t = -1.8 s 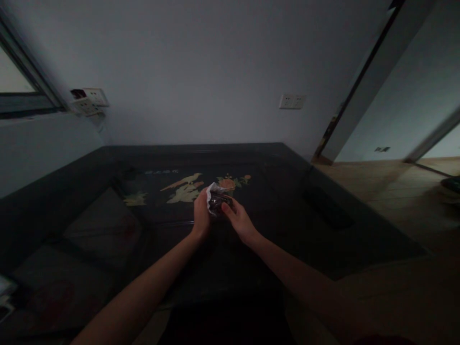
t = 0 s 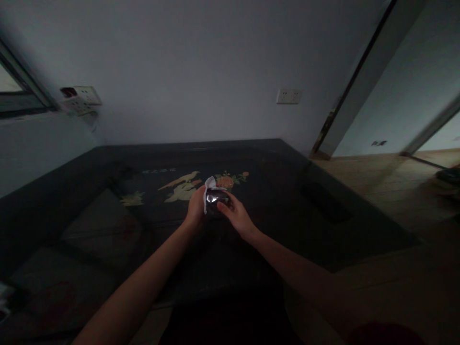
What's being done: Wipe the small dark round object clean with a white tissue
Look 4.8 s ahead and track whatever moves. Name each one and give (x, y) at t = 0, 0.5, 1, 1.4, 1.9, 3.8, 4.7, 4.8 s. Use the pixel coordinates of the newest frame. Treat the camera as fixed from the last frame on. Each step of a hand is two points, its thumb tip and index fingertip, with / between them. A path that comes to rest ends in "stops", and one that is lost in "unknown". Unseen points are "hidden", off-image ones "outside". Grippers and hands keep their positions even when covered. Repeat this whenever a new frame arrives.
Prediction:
white tissue: (208, 189) (221, 196) (218, 195) (217, 195) (208, 189) hidden (208, 193) (209, 193)
left hand: (210, 185)/(216, 187) (217, 191)/(224, 191) unknown

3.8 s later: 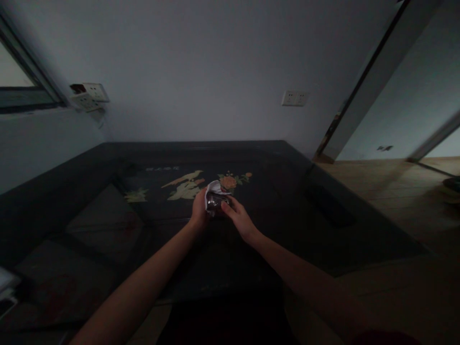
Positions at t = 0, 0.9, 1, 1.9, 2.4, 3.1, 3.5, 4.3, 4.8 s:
small dark shiny round object: (218, 202) (220, 202) (218, 202) (226, 198) (224, 200) (222, 198) (228, 200) (228, 200) (222, 200)
white tissue: hidden (212, 192) (212, 193) (219, 199) (216, 202) (213, 206) (224, 196) (223, 197) (212, 204)
right hand: (221, 203)/(218, 195) (221, 203)/(220, 195) (222, 201)/(219, 196) (230, 193)/(226, 192) (225, 198)/(224, 194) (223, 200)/(223, 192) (227, 197)/(224, 194) (227, 197)/(224, 194) (221, 202)/(224, 191)

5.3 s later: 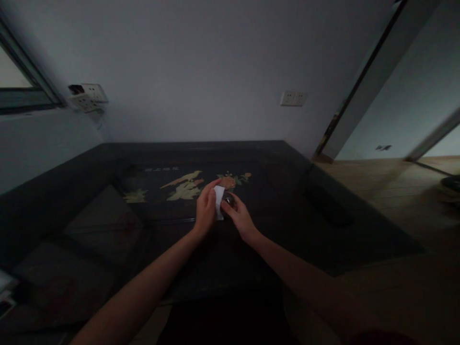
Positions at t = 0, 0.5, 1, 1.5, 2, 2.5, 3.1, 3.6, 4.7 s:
white tissue: (218, 200) (212, 200) (213, 199) (213, 199) (212, 200) (214, 199) (209, 200) (220, 198) (223, 195)

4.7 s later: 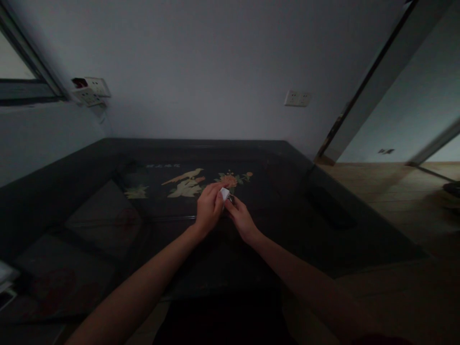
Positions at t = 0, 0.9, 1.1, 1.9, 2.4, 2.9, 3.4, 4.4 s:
white tissue: (224, 194) (217, 197) (225, 195) (219, 195) (212, 199) (224, 198) (214, 202) (212, 200)
left hand: (219, 191)/(228, 186) (215, 187)/(225, 187) (221, 192)/(229, 193) (215, 188)/(224, 187) (215, 186)/(224, 186) (220, 191)/(228, 185) (214, 184)/(225, 184) (214, 184)/(227, 184)

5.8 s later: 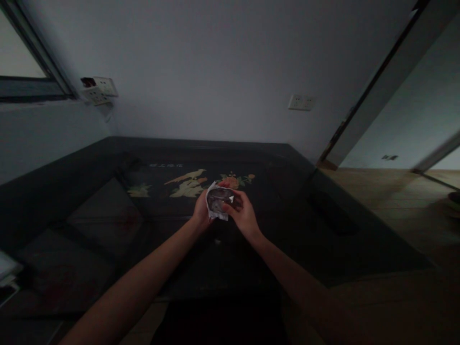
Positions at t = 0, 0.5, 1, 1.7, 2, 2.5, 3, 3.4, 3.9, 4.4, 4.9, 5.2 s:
small dark shiny round object: (221, 200) (225, 200) (229, 201) (229, 201) (230, 201) (224, 197) (230, 200) (225, 199) (228, 200) (227, 198) (228, 201) (224, 197)
white tissue: (212, 204) (216, 203) (220, 201) (220, 198) (223, 198) (214, 203) (224, 198) (215, 202) (218, 199) (217, 195) (217, 199) (214, 205)
right hand: (222, 204)/(230, 192) (230, 199)/(233, 196) (226, 201)/(228, 195) (230, 199)/(228, 195) (228, 200)/(226, 198) (225, 202)/(224, 196) (225, 203)/(229, 196) (224, 205)/(230, 196) (222, 207)/(230, 198) (223, 205)/(231, 197) stops

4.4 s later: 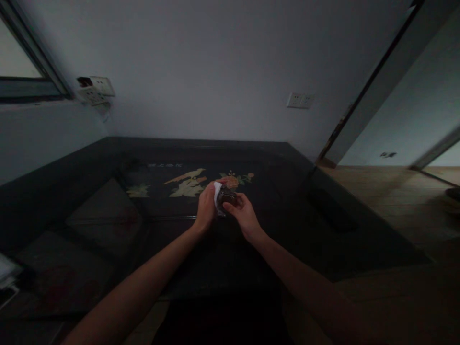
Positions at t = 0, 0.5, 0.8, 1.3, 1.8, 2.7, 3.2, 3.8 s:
white tissue: (217, 195) (217, 198) (214, 204) (221, 197) (218, 199) (225, 194) (216, 201) (219, 193)

